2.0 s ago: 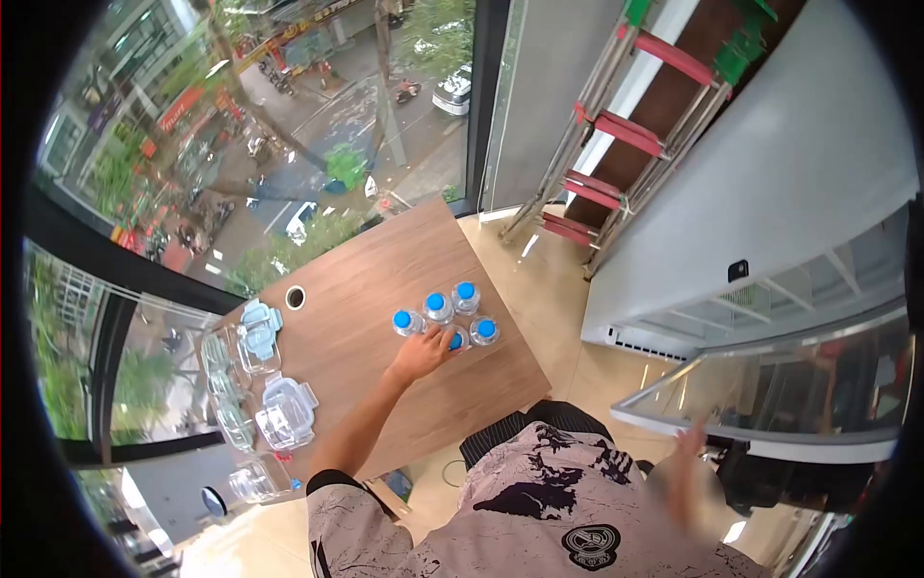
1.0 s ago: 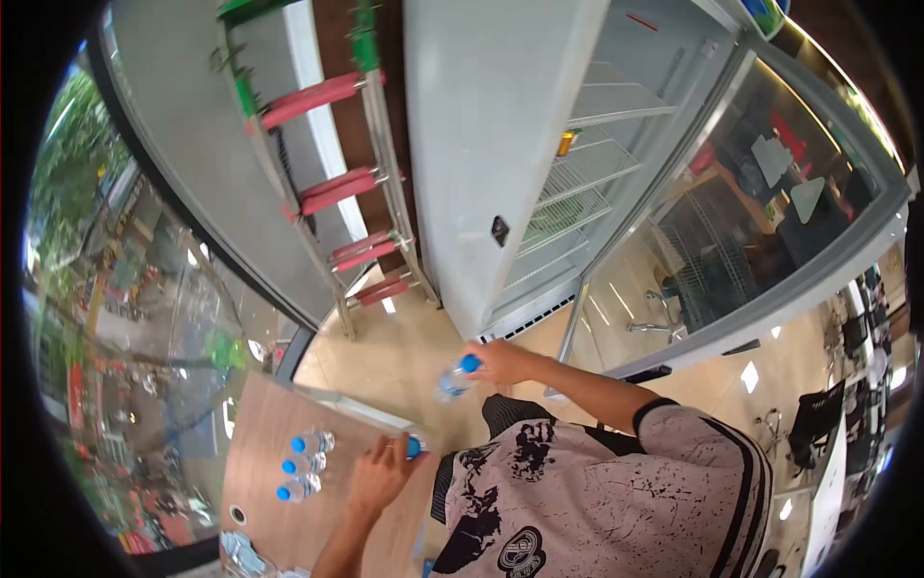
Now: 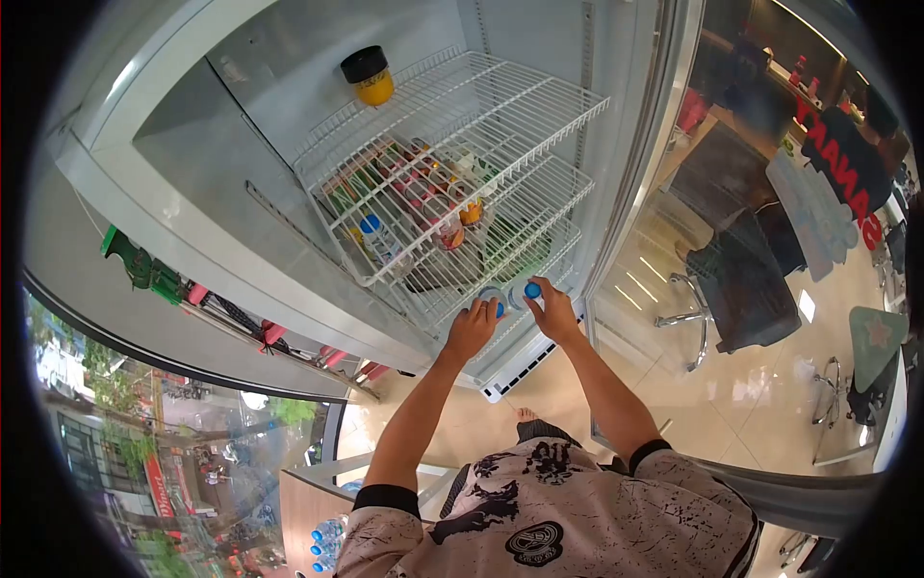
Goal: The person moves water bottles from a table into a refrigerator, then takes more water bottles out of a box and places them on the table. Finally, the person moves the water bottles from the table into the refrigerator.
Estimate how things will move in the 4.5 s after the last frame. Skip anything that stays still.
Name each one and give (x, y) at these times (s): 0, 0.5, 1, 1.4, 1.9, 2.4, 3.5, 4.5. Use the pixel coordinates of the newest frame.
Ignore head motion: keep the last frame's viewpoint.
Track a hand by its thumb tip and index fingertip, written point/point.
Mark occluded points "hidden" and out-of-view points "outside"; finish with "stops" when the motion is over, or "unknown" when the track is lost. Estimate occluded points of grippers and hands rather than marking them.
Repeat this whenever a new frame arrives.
clear water bottle with blue cap: (525, 293) (487, 265) stops
clear water bottle with blue cap: (492, 303) (462, 285) stops
clear water bottle with blue cap: (329, 530) (329, 530) (329, 530) (329, 530) (329, 530) (329, 530) (547, 360) (509, 254)
clear water bottle with blue cap: (328, 548) (328, 548) (328, 548) (328, 548) (328, 548) (328, 548) (493, 418) (480, 298)
left hand: (502, 318)/(491, 302) (468, 293)/(452, 279) (469, 288)/(444, 272) (464, 280)/(435, 267) (505, 384)/(470, 358) (334, 550)/(306, 549) (499, 432)/(489, 426) (490, 295)/(467, 285)
right hand: (527, 298)/(534, 282) (497, 278)/(487, 254) (488, 279)/(476, 258) (484, 275)/(479, 253) (518, 331)/(532, 318) (337, 537)/(324, 522) (552, 353)/(565, 344) (507, 263)/(504, 237)

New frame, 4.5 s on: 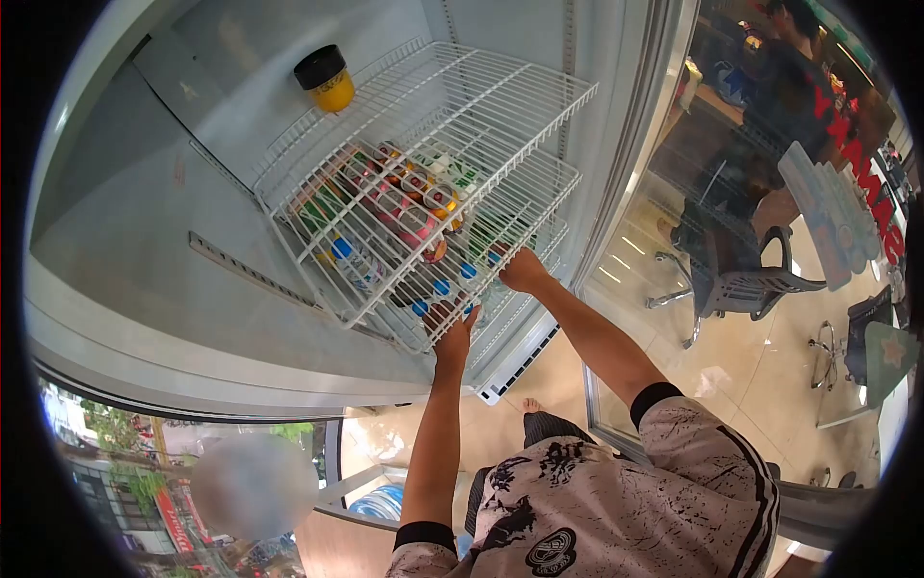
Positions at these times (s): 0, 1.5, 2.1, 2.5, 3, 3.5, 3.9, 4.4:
glass refrigerator door: (751, 246) (609, 359) (516, 333) (455, 351) (458, 575) stops
black mesh-back office chair: (659, 545) (659, 545) (659, 545) (659, 545) (659, 545) (676, 542) (678, 536) (678, 527)
left hand: (479, 307)/(453, 299) (414, 558)/(399, 558) (430, 572)/(406, 571) outside (515, 577)/outside (611, 556)/(609, 555) (603, 542)/(604, 541) (589, 546)/(590, 542)
right hand: (493, 269)/(487, 242) (550, 439)/(571, 418) (469, 394)/(485, 373) (450, 391)/(463, 375) (443, 522)/(446, 504) (472, 554)/(439, 540) outside outside

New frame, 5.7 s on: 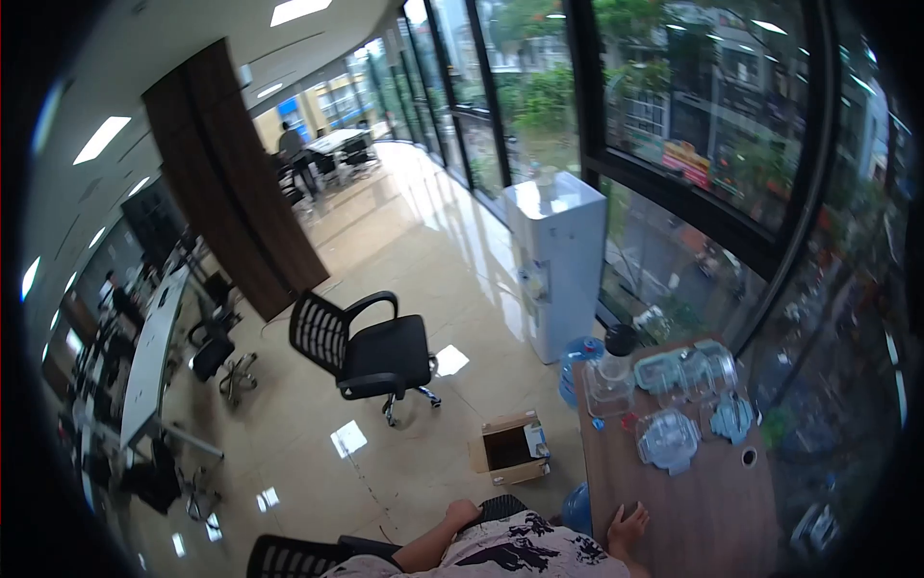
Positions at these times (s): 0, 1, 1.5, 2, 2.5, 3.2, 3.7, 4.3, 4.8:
left hand: (482, 510)/(468, 512) (477, 504)/(467, 504) (482, 514)/(475, 509) (521, 554)/(517, 544) (546, 547)/(541, 538) outside (492, 545)/(485, 542) (584, 572)/(581, 568) unknown
right hand: (623, 509)/(640, 504) (597, 554)/(617, 558) outside outside unknown

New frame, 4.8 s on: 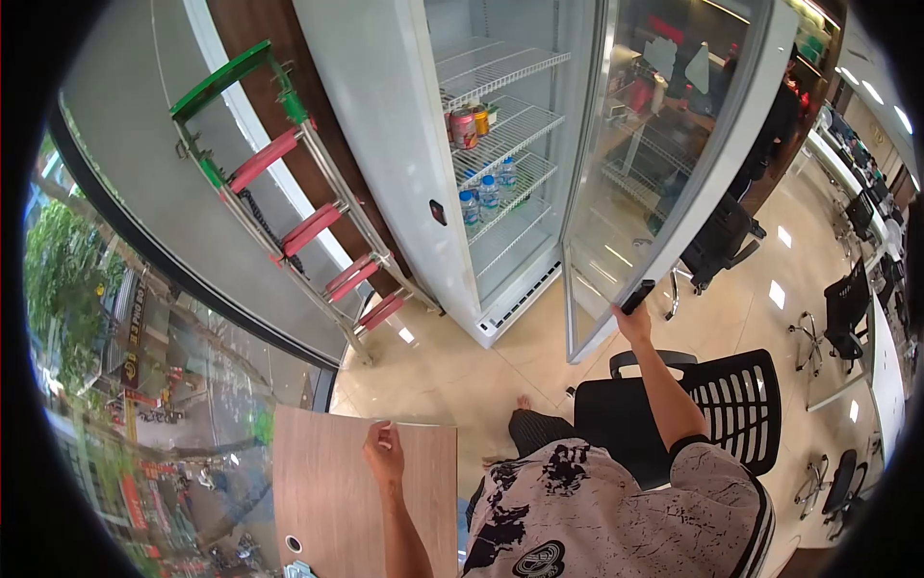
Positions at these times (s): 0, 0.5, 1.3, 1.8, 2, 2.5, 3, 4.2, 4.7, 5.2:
clear water bottle with blue cap: hidden (488, 173) (488, 173) (488, 173) (488, 173) (488, 173) (488, 173) (488, 173) (489, 175) (514, 182)
clear water bottle with blue cap: hidden (470, 186) (470, 186) (470, 186) (470, 186) (470, 186) (470, 186) (470, 186) (474, 184) (504, 202)
clear water bottle with blue cap: (507, 172) (507, 172) (514, 177) (531, 203) (498, 275) (361, 474) (355, 492) hidden hidden (363, 491)
clear water bottle with blue cap: (488, 192) (488, 192) (494, 202) (524, 233) (485, 314) (369, 499) (354, 516) hidden hidden (357, 510)
clear water bottle with blue cap: (469, 208) (469, 208) hidden hidden hidden hidden (349, 542) hidden hidden hidden
glass refrigerator door: (664, 173) (613, 141) stops
left hand: (393, 426)/(390, 426) (500, 284)/(487, 269) (499, 207)/(491, 201) (532, 240)/(517, 232) (499, 315)/(479, 313) (380, 497)/(362, 498) (374, 517)/(343, 521) (509, 253)/(492, 234) (476, 191)/(464, 179) (509, 210)/(501, 200)
right hand: (611, 306)/(631, 299) (541, 283)/(551, 281) (511, 185)/(512, 174) (534, 211)/(530, 201) (504, 281)/(493, 270) (363, 472)/(352, 464) (361, 493)/(338, 482) (520, 252)/(532, 248) (487, 186)/(486, 171) (509, 188)/(512, 175)

